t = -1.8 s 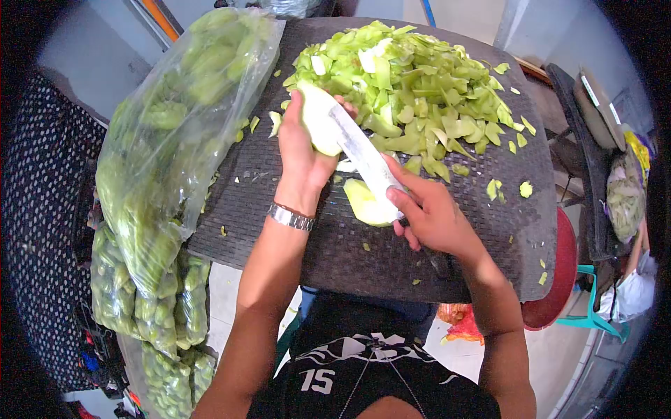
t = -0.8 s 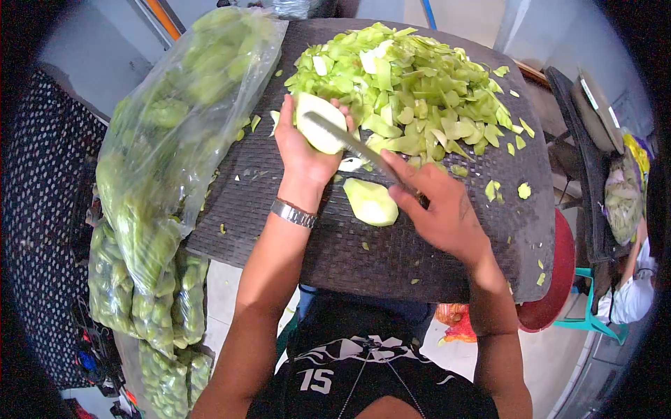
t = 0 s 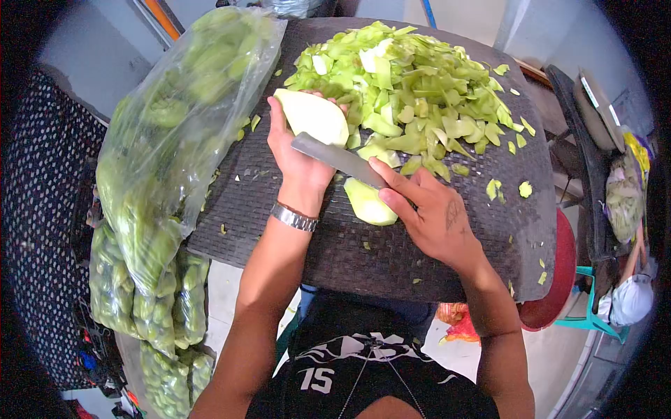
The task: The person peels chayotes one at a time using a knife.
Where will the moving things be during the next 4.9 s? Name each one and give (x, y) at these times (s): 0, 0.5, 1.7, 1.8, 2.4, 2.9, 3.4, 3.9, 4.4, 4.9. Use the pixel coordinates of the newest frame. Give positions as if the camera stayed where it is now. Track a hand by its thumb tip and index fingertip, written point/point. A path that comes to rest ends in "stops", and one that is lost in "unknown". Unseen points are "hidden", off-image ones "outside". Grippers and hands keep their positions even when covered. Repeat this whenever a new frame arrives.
large knife with black handle: (362, 170) (363, 166) (396, 137) (406, 140) (432, 132) (455, 121) (450, 139) (441, 149) (436, 144) (400, 176)
peeled chayote half: (313, 117) (311, 122) (321, 130) (327, 130) (561, 218) hidden hidden hidden hidden hidden
peeled chayote half: (370, 203) (370, 203) (370, 203) (370, 203) (370, 203) (370, 203) (387, 205) (416, 180) (403, 160) (323, 119)
left hand: (268, 100)/(305, 92) (261, 106)/(298, 98) (300, 103)/(316, 99) (314, 105)/(328, 101) (568, 223)/(560, 225) (474, 187)/(479, 159) (366, 225)/(391, 191) (392, 178)/(417, 164) (391, 121)/(421, 132) (295, 94)/(322, 85)
right hand: (389, 197)/(379, 162) (386, 195)/(379, 162) (415, 160)/(406, 157) (425, 151)/(404, 163) (432, 139)/(414, 152) (444, 137)/(431, 146) (446, 136)/(432, 149) (424, 160)/(419, 169) (421, 159)/(419, 160) (404, 192)/(400, 149)

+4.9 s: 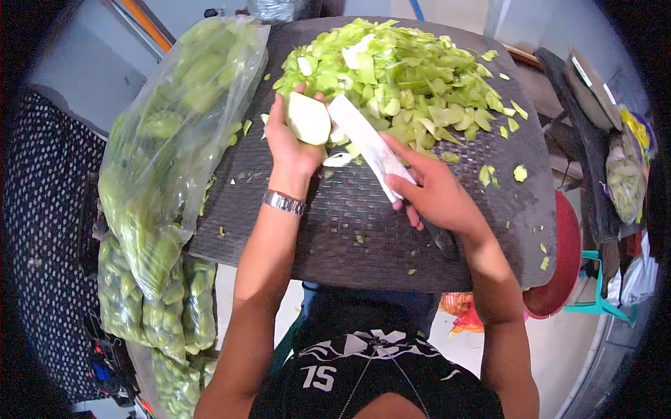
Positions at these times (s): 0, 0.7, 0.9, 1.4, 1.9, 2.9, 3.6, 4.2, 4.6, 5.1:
large knife with black handle: (386, 168) (376, 175) (377, 174) (375, 184) (359, 189) (352, 165) (375, 143) (416, 139) (434, 173) (429, 150)
peeled chayote half: (308, 118) (309, 122) (314, 129) (307, 131) (299, 120) (297, 121) (320, 134) (530, 147) hidden hidden
left hand: (279, 96)/(306, 85) (289, 95)/(314, 92) (301, 98)/(327, 99) (302, 96)/(325, 104) (268, 102)/(296, 95) (263, 106)/(288, 97) (288, 113)/(307, 108) (532, 128)/(533, 133) (472, 111)/(466, 103) (297, 70)/(320, 79)
right hand: (390, 183)/(384, 141) (380, 189)/(372, 153) (381, 189)/(373, 153) (385, 199)/(373, 161) (368, 197)/(357, 164) (376, 188)/(373, 157) (387, 163)/(394, 142) (426, 127)/(392, 143) (427, 131)/(404, 151) (433, 134)/(408, 161)

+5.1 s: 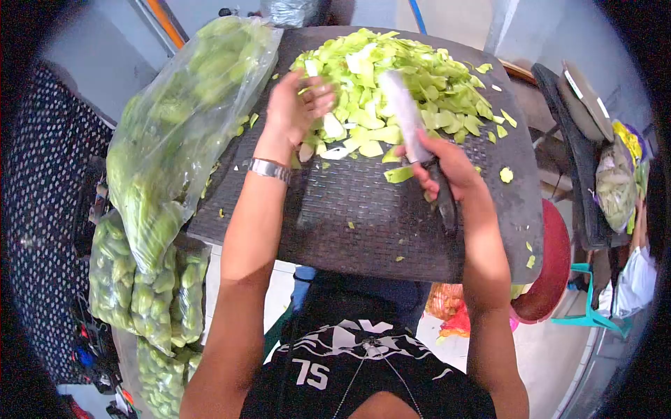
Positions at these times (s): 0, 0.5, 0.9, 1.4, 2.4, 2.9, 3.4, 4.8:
large knife with black handle: (417, 145) (420, 136) (423, 137) (414, 140) (399, 144) (406, 141) (435, 123) (406, 133)
whole green chayote: hidden hidden hidden hidden hidden (237, 123) (391, 145) (361, 138)
left hand: (306, 68)/(324, 79) (223, 128)/(219, 120) (189, 166)/(188, 161) (186, 176)/(182, 174) (186, 104)/(186, 94) (235, 136)/(236, 110) (394, 173)/(393, 137) (362, 110)/(376, 125)
right hand: (422, 130)/(398, 154) (425, 127)/(405, 149) (426, 126)/(404, 147) (416, 126)/(400, 152) (401, 135)/(388, 162) (405, 134)/(392, 155) (412, 128)/(412, 144) (413, 129)/(412, 151)

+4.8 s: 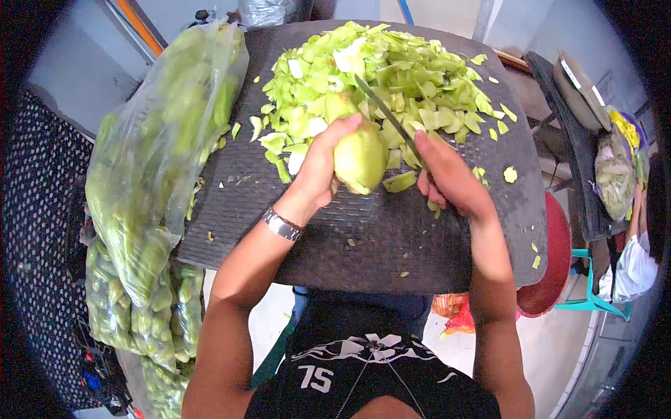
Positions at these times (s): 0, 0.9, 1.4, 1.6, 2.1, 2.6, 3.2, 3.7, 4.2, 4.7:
large knife with black handle: (407, 138) (442, 122) (379, 172) (380, 165) (376, 147) (423, 145) (430, 129) (417, 112) (399, 152) (417, 136)
whole green chayote: (358, 149) (384, 163) (377, 149) (378, 149) (377, 164) (358, 161) (391, 182) (362, 135) (369, 162) (378, 162)
left hand: (358, 118)/(373, 132) (379, 136)/(390, 149) (359, 119)/(397, 134) (360, 118)/(395, 138) (356, 124)/(392, 150) (346, 115)/(383, 149) (381, 143)/(404, 166) (359, 139)/(387, 121) (383, 187)/(386, 140) (382, 197)/(389, 149)
right hand: (416, 135)/(414, 158) (423, 132)/(424, 165) (374, 194)/(410, 116) (380, 189)/(417, 113) (400, 170)/(415, 115) (415, 167)/(429, 106) (444, 133)/(447, 135) (427, 135)/(423, 150) (400, 172)/(418, 164) (420, 152)/(438, 153)

